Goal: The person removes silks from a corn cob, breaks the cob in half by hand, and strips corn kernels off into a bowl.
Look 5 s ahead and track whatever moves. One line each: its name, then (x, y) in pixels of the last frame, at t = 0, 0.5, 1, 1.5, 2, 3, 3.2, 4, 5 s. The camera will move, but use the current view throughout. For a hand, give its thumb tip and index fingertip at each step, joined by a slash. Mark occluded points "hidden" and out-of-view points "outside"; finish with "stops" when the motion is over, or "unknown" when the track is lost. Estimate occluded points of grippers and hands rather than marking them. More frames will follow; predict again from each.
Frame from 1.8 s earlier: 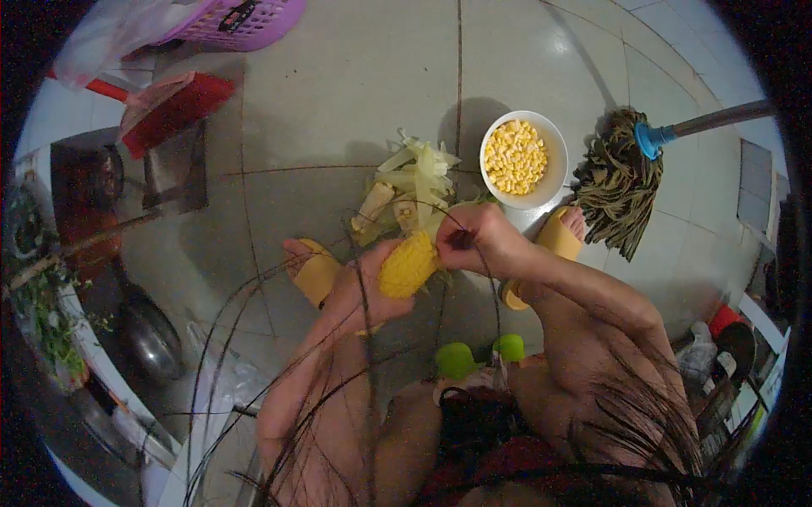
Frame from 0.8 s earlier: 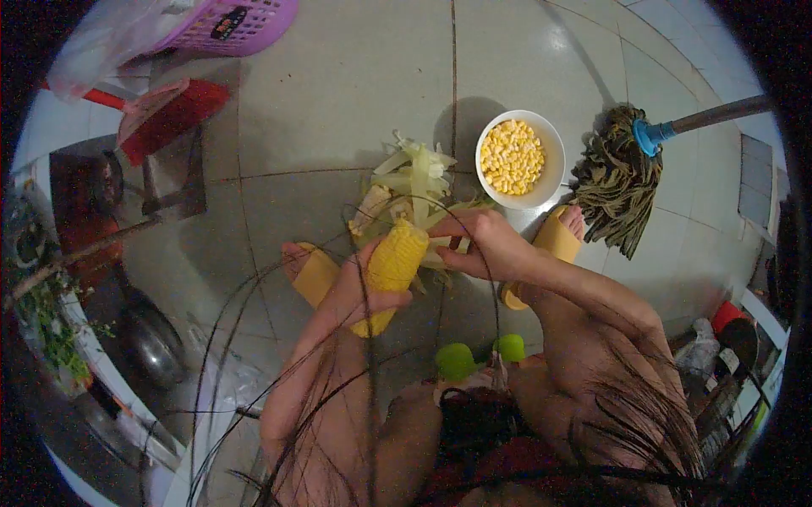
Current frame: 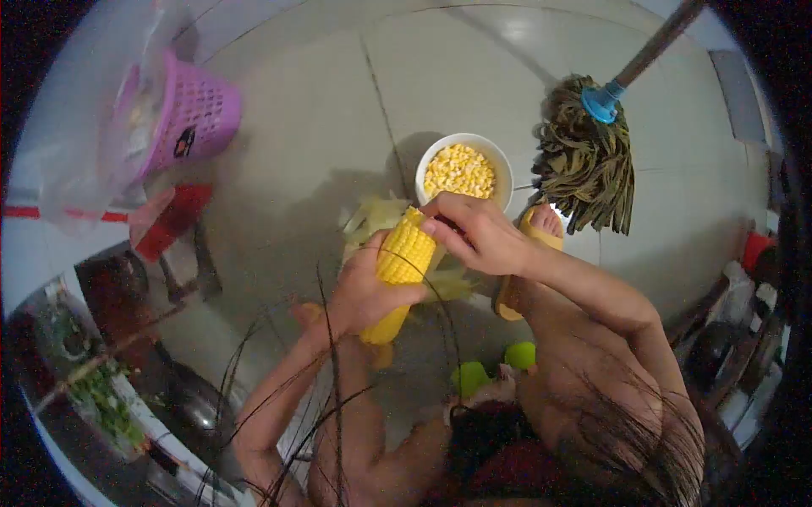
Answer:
yellow corn cob: (400, 273) (443, 246) (439, 248) (366, 278) (375, 283) (424, 265) (428, 264) stops
left hand: (422, 289)/(406, 236) (468, 260)/(450, 216) (463, 262)/(446, 214) (390, 292)/(374, 247) (394, 295)/(380, 249) (446, 286)/(430, 231) (449, 277)/(431, 233) (447, 282)/(439, 229) (429, 288)/(425, 230)
right hand: (429, 229)/(437, 221) (472, 204)/(477, 197) (492, 183)/(487, 186) (447, 284)/(437, 281) (447, 287)/(425, 273) (461, 229)/(452, 212) (465, 221)/(453, 206) (475, 231)/(461, 212) (479, 246)/(475, 235)

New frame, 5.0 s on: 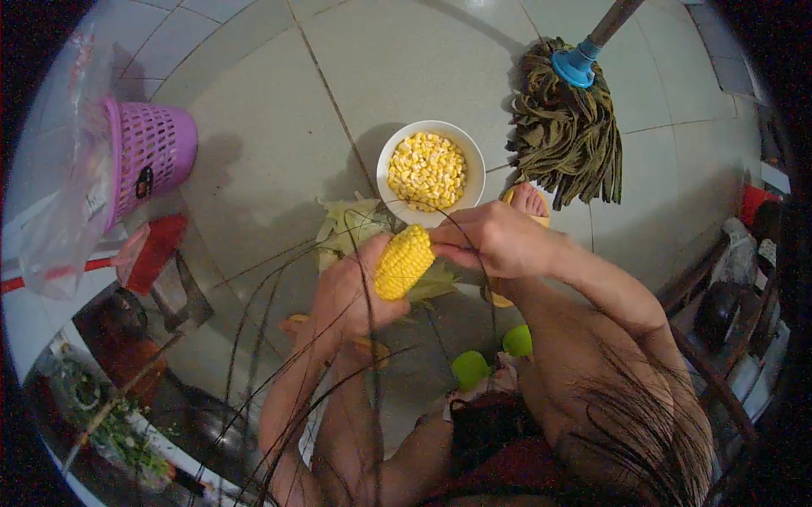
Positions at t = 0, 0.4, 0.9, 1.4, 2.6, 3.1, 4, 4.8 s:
yellow corn cob: (398, 273) (398, 268) (395, 272) (392, 278) (393, 284) (403, 282) (402, 261) (407, 258)
left hand: (400, 301)/(390, 239) (409, 293)/(391, 234) (413, 297)/(396, 238) (413, 299)/(399, 245) (408, 305)/(410, 253) (423, 306)/(415, 249) (422, 270)/(414, 227) (428, 271)/(421, 224)
right hand: (446, 254)/(441, 240) (440, 253)/(435, 230) (442, 246)/(435, 229) (444, 245)/(426, 225) (423, 236)/(425, 218) (422, 238)/(435, 221) (439, 179)/(434, 188) (434, 201)/(438, 197)

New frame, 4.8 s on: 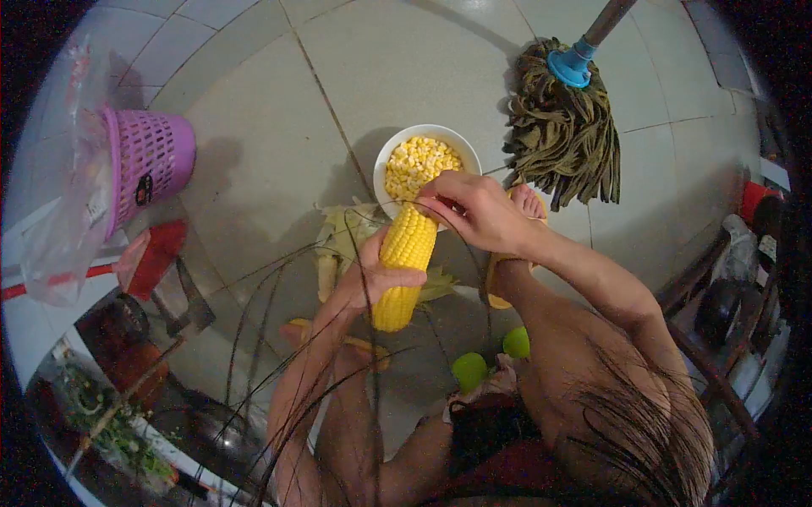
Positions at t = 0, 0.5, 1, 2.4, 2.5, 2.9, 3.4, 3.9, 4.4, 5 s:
yellow corn cob: (403, 264) (399, 266) (403, 264) (402, 255) (402, 256) (395, 264) (389, 273) (391, 272) (388, 272) (386, 277)
left hand: (424, 276)/(417, 229) (423, 277)/(411, 230) (427, 277)/(414, 229) (415, 275)/(396, 228) (415, 276)/(396, 225) (414, 284)/(393, 227) (413, 295)/(400, 235) (413, 293)/(403, 234) (410, 295)/(399, 232) (402, 296)/(402, 240)
right hand: (428, 207)/(433, 203) (436, 189)/(433, 181) (420, 221)/(422, 207) (436, 231)/(430, 214) (433, 231)/(432, 216) (430, 229)/(420, 212) (436, 241)/(423, 219) (434, 244)/(425, 221) (433, 232)/(422, 218) (433, 231)/(418, 214)

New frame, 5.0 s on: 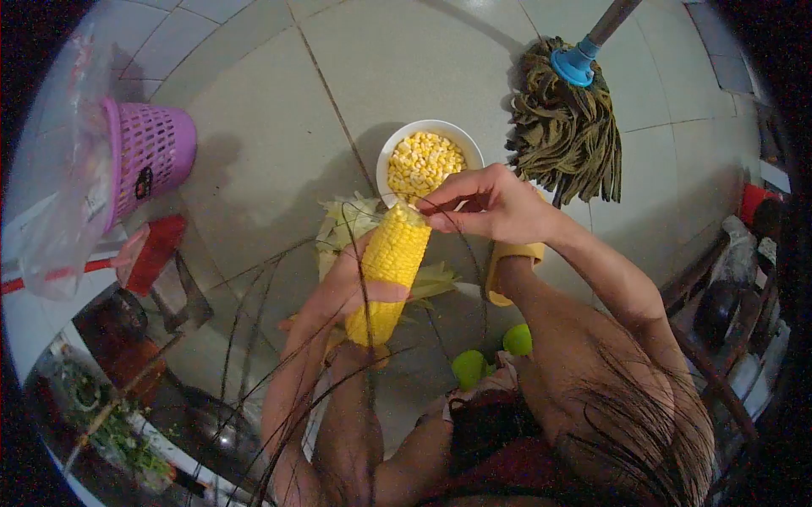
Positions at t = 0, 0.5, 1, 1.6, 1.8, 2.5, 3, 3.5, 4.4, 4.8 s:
yellow corn cob: (390, 271) (399, 254) (405, 246) (402, 246) (403, 247) (408, 237) (406, 247) stops
left hand: (406, 290)/(405, 234) (418, 278)/(392, 224) (426, 264)/(391, 210) (420, 261)/(385, 205) (419, 265)/(385, 206) (429, 255)/(393, 204) (426, 259)/(394, 207) (430, 263)/(398, 215) (414, 274)/(392, 223) (419, 270)/(393, 217)
right hand: (438, 225)/(423, 208) (417, 217)/(413, 204) (427, 204)/(415, 188) (423, 208)/(409, 192) (427, 208)/(410, 185) (431, 193)/(418, 181) (430, 189)/(415, 191) (432, 198)/(426, 192) (434, 225)/(434, 216) (436, 220)/(428, 208)

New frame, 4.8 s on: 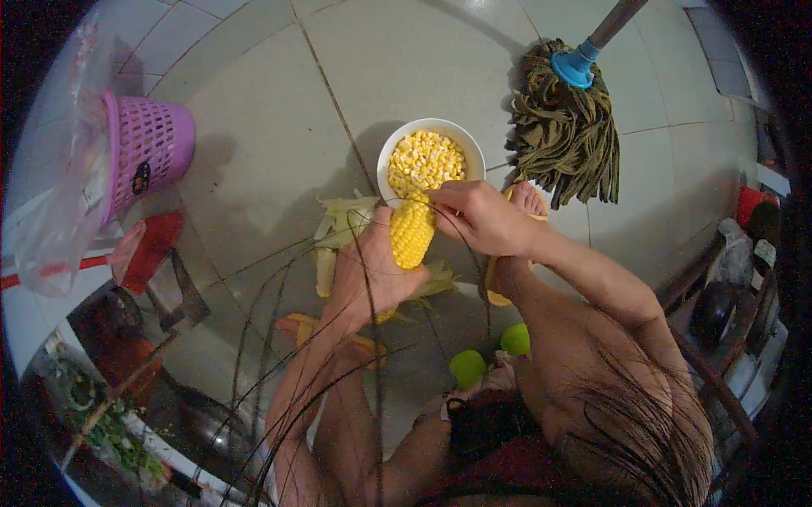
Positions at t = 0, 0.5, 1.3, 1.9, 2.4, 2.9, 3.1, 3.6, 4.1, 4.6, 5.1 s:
yellow corn cob: (409, 245) (397, 230) (407, 239) (356, 253) (334, 267) (242, 403) (276, 503) outside outside outside outside
left hand: (421, 268)/(394, 214) (411, 250)/(383, 203) (417, 264)/(390, 215) (375, 270)/(343, 225) (358, 280)/(323, 236) (270, 412)/(216, 364) outside/(242, 473) outside outside outside outside
right hand: (439, 217)/(430, 205) (436, 193)/(433, 183) (449, 207)/(454, 202) (447, 163)/(445, 155) (420, 130)/(420, 122) (457, 185)/(459, 167) (402, 364)/(414, 343) (395, 327)/(367, 295) unknown

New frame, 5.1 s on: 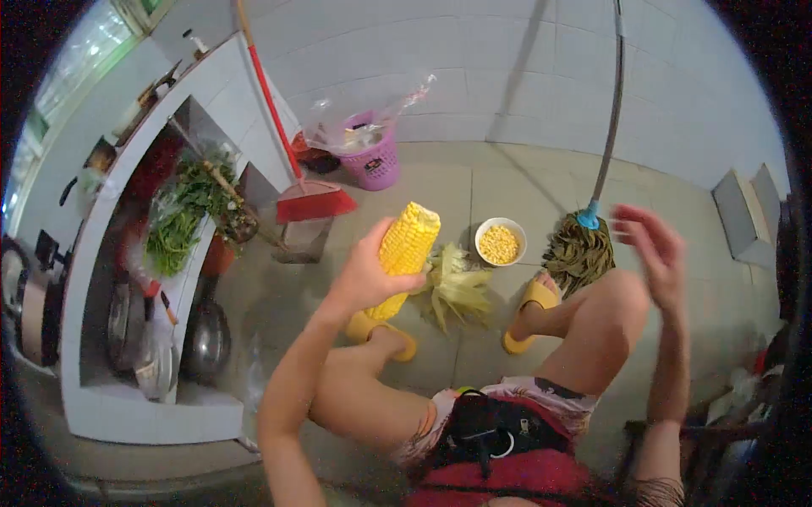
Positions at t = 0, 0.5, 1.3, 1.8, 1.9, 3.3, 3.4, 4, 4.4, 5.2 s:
yellow corn cob: (402, 257) (415, 295) (430, 243) (455, 295) (455, 300) (473, 355) (474, 357) (482, 364) (479, 371) (430, 327)
left hand: (421, 278)/(406, 226) (434, 305)/(431, 273) (440, 238)/(421, 229) (440, 307)/(444, 275) (442, 308)/(445, 279) (467, 364)/(462, 351) (468, 364)/(463, 351) (478, 369)/(472, 360) (479, 384)/(472, 369) (450, 318)/(432, 318)
right hand: (630, 228)/(620, 206) (442, 258)/(429, 248) (440, 276)/(438, 248) (466, 314)/(458, 278) (468, 315)/(457, 278) (481, 355)/(478, 349) (482, 362)/(479, 348) (489, 371)/(487, 357) (485, 372)/(485, 355) (484, 343)/(497, 329)

